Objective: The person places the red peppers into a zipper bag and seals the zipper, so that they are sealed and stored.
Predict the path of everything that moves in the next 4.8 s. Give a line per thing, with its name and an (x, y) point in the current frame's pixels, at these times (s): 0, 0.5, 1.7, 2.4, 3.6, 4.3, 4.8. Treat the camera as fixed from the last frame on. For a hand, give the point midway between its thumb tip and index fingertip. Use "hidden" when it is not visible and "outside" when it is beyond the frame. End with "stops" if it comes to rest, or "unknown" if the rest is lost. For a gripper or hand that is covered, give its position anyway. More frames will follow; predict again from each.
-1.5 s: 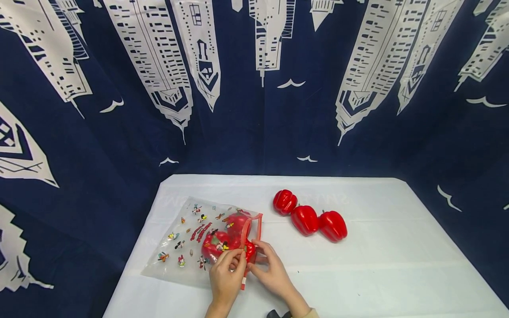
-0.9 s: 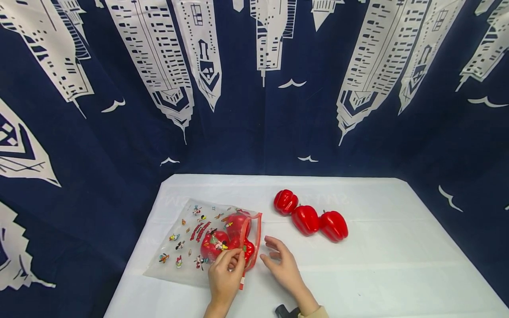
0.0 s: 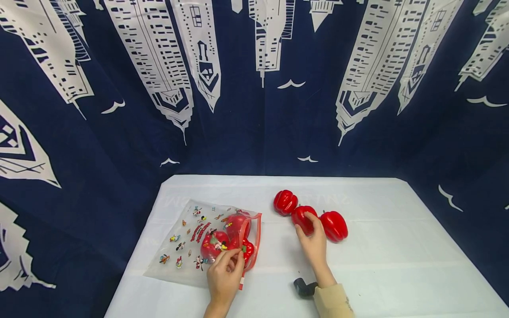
red bell pepper: (305, 219) (304, 219) (300, 226) (278, 233) (257, 234) (253, 233) (249, 233)
right hand: (306, 220) (309, 214) (309, 224) (289, 229) (267, 234) (264, 236) (261, 235)

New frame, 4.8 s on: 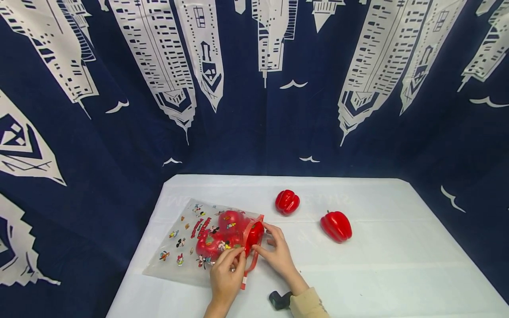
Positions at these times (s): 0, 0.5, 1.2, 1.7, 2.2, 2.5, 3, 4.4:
red bell pepper: (336, 226) (336, 226) (336, 226) (336, 226) (337, 224) (338, 223) (343, 228) (348, 227)
right hand: (263, 234) (261, 233) (280, 229) (305, 219) (331, 211) (343, 212) (356, 220) (357, 227)

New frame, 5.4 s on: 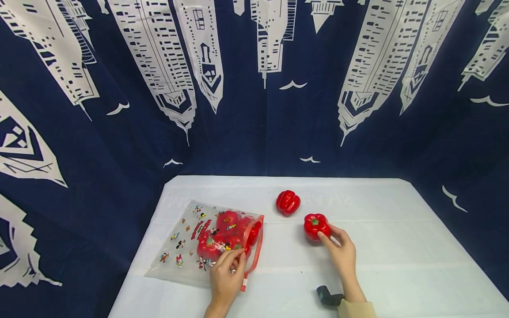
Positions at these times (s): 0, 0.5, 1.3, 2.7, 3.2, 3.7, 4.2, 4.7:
red bell pepper: (317, 227) (292, 232) (264, 246) (246, 251) (240, 254) stops
right hand: (330, 229) (307, 234) (279, 247) (260, 257) (255, 258) (268, 245) (289, 218) (298, 201)

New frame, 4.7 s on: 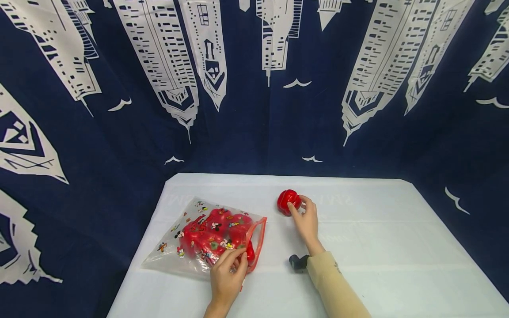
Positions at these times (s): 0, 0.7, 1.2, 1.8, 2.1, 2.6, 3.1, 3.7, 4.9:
red bell pepper: (289, 202) (289, 202) (289, 205) (285, 216) (283, 220) (276, 231) (265, 237) (260, 238) (251, 235)
right hand: (300, 201) (298, 198) (300, 201) (295, 214) (292, 220) (285, 233) (274, 239) (268, 241) (262, 237)

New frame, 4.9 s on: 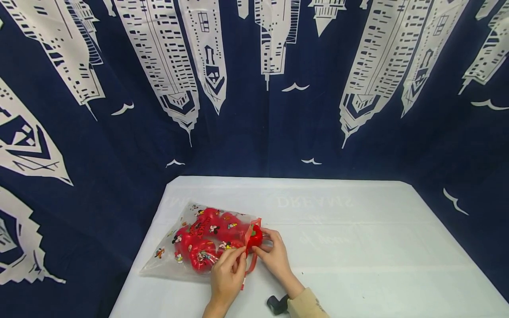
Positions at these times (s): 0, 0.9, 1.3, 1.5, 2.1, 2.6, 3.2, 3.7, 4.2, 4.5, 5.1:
clear zipper bag with cartoon prints: (205, 243) (205, 243) (208, 244) (208, 245) (208, 246) (207, 247) (207, 243) (208, 241) (210, 236) stops
red bell pepper: (203, 254) (203, 254) (203, 254) (203, 254) (203, 254) (203, 254) (210, 256) (208, 253) (215, 248) stops
red bell pepper: (239, 256) (239, 256) (239, 256) (239, 256) (239, 256) (239, 256) (240, 260) (237, 253) (237, 245) (236, 244) (235, 240)
red bell pepper: (251, 236) (241, 233) (244, 233) (244, 233) (244, 233) (244, 233) (243, 232) (244, 231) (246, 226) stops
left hand: (251, 251) (252, 252) (253, 257) (251, 261) (243, 287) (241, 290) (239, 285) (242, 273) (249, 259) stops
right hand: (262, 238) (257, 241) (261, 244) (263, 248) (261, 274) (249, 294) (244, 276) (243, 266) (248, 255) (247, 256) (248, 247)

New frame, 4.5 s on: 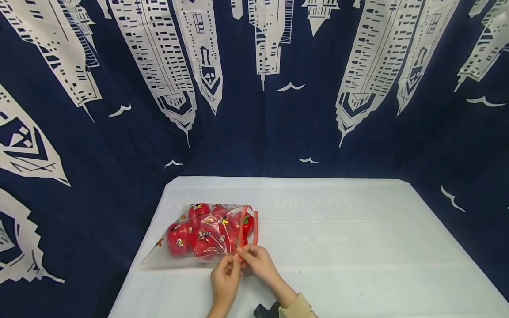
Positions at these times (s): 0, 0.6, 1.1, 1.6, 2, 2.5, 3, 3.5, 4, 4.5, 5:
clear zipper bag with cartoon prints: (207, 235) (207, 233) (206, 232) (207, 233) (204, 233) (204, 233) (203, 232) (218, 220) (235, 213) (245, 212) (246, 213)
red bell pepper: (206, 244) (205, 242) (205, 241) (205, 244) (201, 244) (201, 243) (201, 242) (211, 227) (223, 216) (228, 210) (228, 210)
red bell pepper: (220, 218) (221, 217) (221, 217) (220, 217) (220, 218) (220, 217) (220, 216) (235, 206) (248, 203) (259, 206) (259, 205)
red bell pepper: (228, 241) (227, 236) (227, 233) (227, 236) (225, 237) (224, 237) (224, 238) (235, 232) (244, 229) stops
red bell pepper: (243, 224) (243, 223) (244, 222) (244, 222) (243, 224) (243, 223) (243, 224) (250, 220) (262, 220) (268, 223) (268, 225)
red bell pepper: (180, 238) (180, 236) (179, 236) (180, 238) (178, 236) (178, 235) (178, 234) (196, 212) (215, 198) (229, 194) (230, 193)
red bell pepper: (200, 216) (200, 214) (200, 214) (199, 215) (198, 214) (199, 213) (200, 212) (218, 199) (238, 191) (254, 191) (254, 191)
left hand: (244, 260) (244, 261) (244, 260) (241, 267) (233, 267) (231, 267) (228, 268) (226, 261) (223, 254) (218, 248) (217, 248)
right hand: (244, 254) (245, 245) (247, 236) (248, 245) (261, 232) (267, 216) (262, 218) (274, 219) (288, 223) (295, 230) (296, 233)

